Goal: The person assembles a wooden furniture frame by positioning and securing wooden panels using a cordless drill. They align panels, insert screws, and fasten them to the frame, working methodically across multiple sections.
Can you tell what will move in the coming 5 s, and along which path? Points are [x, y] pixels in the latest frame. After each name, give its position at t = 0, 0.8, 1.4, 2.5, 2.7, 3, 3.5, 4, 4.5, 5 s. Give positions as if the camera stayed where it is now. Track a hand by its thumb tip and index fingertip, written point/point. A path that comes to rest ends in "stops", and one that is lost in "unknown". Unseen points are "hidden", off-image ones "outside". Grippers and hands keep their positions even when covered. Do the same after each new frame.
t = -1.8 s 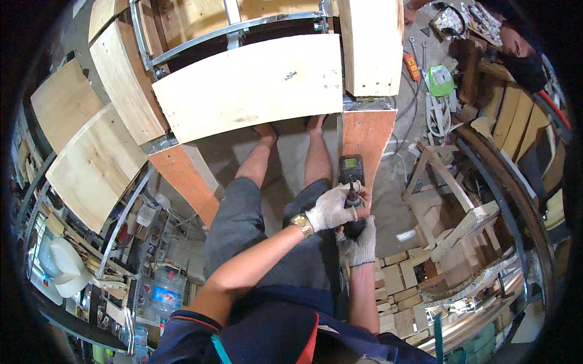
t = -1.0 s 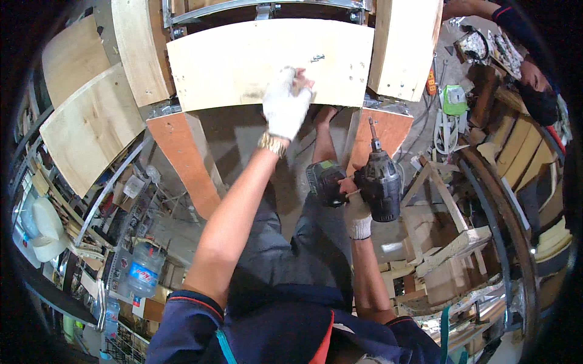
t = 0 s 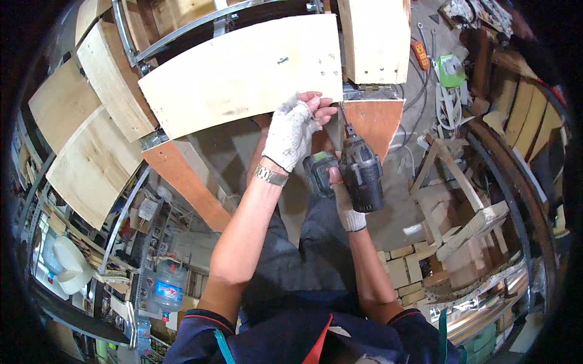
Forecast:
black cordless drill: [353, 173] [352, 171] [358, 170] [390, 191] [395, 188] [392, 171] stops
pale rectangular plywood panel: [246, 73] [246, 73] [246, 73] [246, 73] [246, 73] [246, 73] [246, 73] [252, 75] [239, 66] [237, 60]
small metal screw: [319, 98] [329, 106] [341, 109] hidden hidden hidden hidden hidden hidden hidden
left hand: [314, 98]/[318, 96] [324, 100]/[327, 103] [336, 102]/[340, 107] [426, 168]/[422, 152] [400, 163]/[397, 133] [241, 147]/[226, 132] [187, 129]/[165, 121] [170, 142]/[156, 134] [173, 131]/[162, 120] [171, 124]/[164, 116]
right hand: [330, 168]/[340, 154] [324, 185]/[343, 166] [328, 182]/[351, 167] [369, 170]/[380, 161] [379, 160]/[389, 152] [373, 170]/[377, 168] [325, 104]/[344, 92] [347, 100]/[361, 91] [352, 92]/[357, 75] [353, 82]/[361, 68]

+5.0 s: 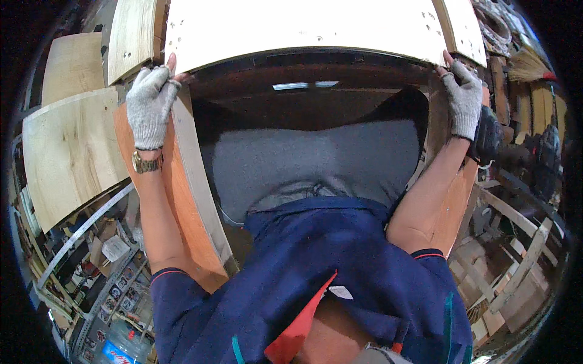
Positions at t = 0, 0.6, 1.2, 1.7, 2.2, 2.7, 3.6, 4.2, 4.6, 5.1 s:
black cordless drill: [516, 157] [516, 157] [516, 157] [516, 157] [514, 150] [447, 110] [388, 37] [375, 16] [372, 4] [378, 1]
pale rectangular plywood panel: [305, 16] [303, 19] [307, 12] [305, 10] [304, 9] [302, 8] [295, 9] [290, 7] [290, 8] [290, 12]
small metal screw: hidden hidden hidden [552, 104] [541, 77] [356, 43] [324, 43] [320, 40] [319, 37] [323, 40]
left hand: [178, 76]/[175, 57] [175, 65]/[171, 45] [170, 73]/[167, 55] [181, 84]/[170, 60] [187, 81]/[176, 58] [189, 80]/[178, 62] [195, 78]/[180, 69] [195, 74]/[179, 72] [191, 71]/[177, 68] [191, 71]/[177, 62]
right hand: [440, 69]/[446, 54] [443, 60]/[448, 46] [442, 65]/[446, 50] [497, 180]/[499, 182] [521, 146]/[521, 132] [426, 123]/[425, 111] [399, 81]/[401, 46] [397, 55]/[392, 21] [395, 46]/[389, 15] [404, 44]/[396, 19]

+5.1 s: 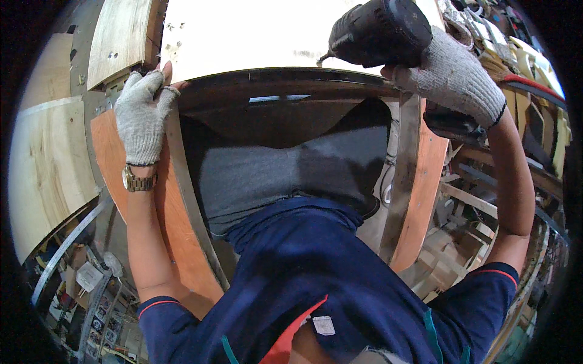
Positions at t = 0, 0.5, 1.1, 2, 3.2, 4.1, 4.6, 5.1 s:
black cordless drill: [384, 38] [379, 36] [386, 56] [378, 83] [404, 171] [436, 124] [387, 73] [359, 29]
pale rectangular plywood panel: [282, 29] [280, 33] [284, 37] [304, 38] stops
small metal screw: hidden hidden hidden hidden [367, 51] [369, 43] [317, 22] [304, 17]
left hand: [180, 82]/[165, 70] [169, 89]/[161, 66] [166, 99]/[158, 70] [197, 114]/[171, 87] [374, 52]/[363, 48] [361, 32]/[364, 38] [311, 9]/[319, 17] [291, 6]/[302, 14]
right hand: [394, 72]/[387, 48] [392, 67]/[387, 45] [412, 100]/[399, 71] [377, 92]/[377, 84] [415, 166]/[406, 151] [433, 115]/[416, 98] [387, 74]/[372, 61] [354, 37]/[355, 34]

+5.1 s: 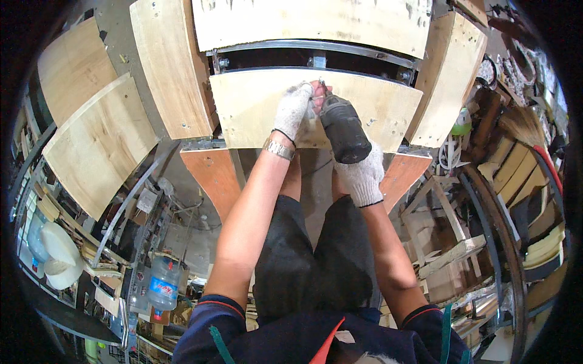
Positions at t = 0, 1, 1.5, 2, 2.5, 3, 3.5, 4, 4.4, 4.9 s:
black cordless drill: [344, 130] [340, 123] [337, 121] [342, 113] [374, 182] [394, 189] [399, 190] [398, 190] [390, 188] [400, 168]
small metal screw: hidden hidden hidden hidden hidden [364, 110] [399, 137] [398, 136] [397, 138] [394, 123]
left hand: [309, 81]/[319, 83] [304, 64]/[294, 73] [305, 67]/[296, 73] [309, 61]/[299, 69] [327, 79]/[322, 80] [362, 112]/[359, 108] [391, 130]/[391, 129] [387, 130]/[390, 129] [387, 130]/[391, 134] [385, 122]/[390, 123]
right hand: [333, 144]/[343, 130] [329, 138]/[336, 129] [325, 136]/[333, 130] [329, 129]/[337, 123] [369, 181]/[368, 163] [387, 195]/[390, 182] [396, 193]/[396, 180] [385, 197]/[392, 183] [381, 193]/[382, 178] [390, 176]/[396, 163]

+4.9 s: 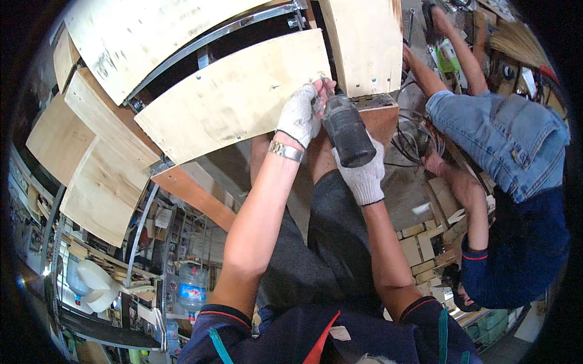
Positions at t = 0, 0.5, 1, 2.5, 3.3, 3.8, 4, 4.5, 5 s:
black cordless drill: [348, 132] [339, 117] [344, 108] [347, 115] [344, 119] [328, 143] [366, 146] [247, 45] [239, 46]
small metal screw: [322, 81] [324, 77] [320, 76] [320, 76] [319, 69] [322, 70] [322, 70] hidden hidden
left hand: [316, 83]/[325, 82] [321, 107]/[322, 99] [359, 122]/[349, 106] [358, 117]/[347, 99] [362, 111]/[347, 96] [241, 138]/[229, 120] [172, 182]/[173, 178] [199, 196]/[195, 198] [170, 190]/[172, 186]
right hand: [336, 145]/[341, 127] [331, 129]/[339, 117] [350, 116]/[344, 117] [361, 116]/[334, 116] [364, 104]/[337, 109] [316, 140]/[331, 130] [352, 129]/[358, 122] [302, 34]/outside [341, 28]/[348, 12]

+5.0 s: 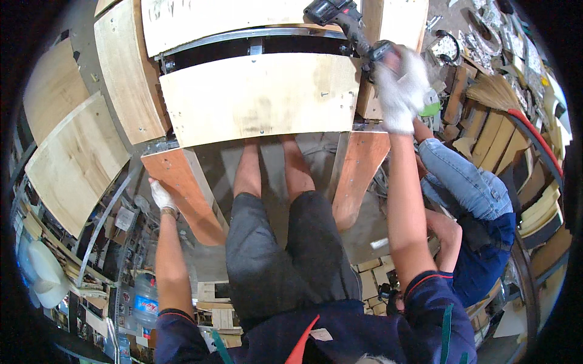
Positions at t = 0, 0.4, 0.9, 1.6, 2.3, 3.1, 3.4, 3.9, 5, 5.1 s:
black cordless drill: [357, 38] [357, 38] [357, 38] [357, 38] [367, 28] [266, 163] [221, 168] [193, 165] [145, 139] [138, 141]
small metal screw: [324, 94] [324, 94] [324, 94] [324, 94] [283, 104] [231, 122] [198, 130] [181, 131] [181, 113] [178, 113]
left hand: [152, 177]/[153, 175] [152, 165]/[162, 159] [152, 168]/[162, 162] [148, 169]/[157, 164] [328, 103]/[327, 94] [236, 117]/[245, 110] [201, 128]/[209, 122] [183, 129]/[195, 125] [172, 128]/[179, 125] [173, 126]/[174, 127]
right hand: [388, 65]/[396, 55] [393, 148]/[382, 144] [396, 152]/[384, 149] [390, 148]/[379, 145] [343, 48]/[362, 28] [284, 172]/[279, 150] [251, 175]/[245, 155] [238, 161]/[230, 149] [198, 135]/[220, 134] [194, 129]/[220, 135]

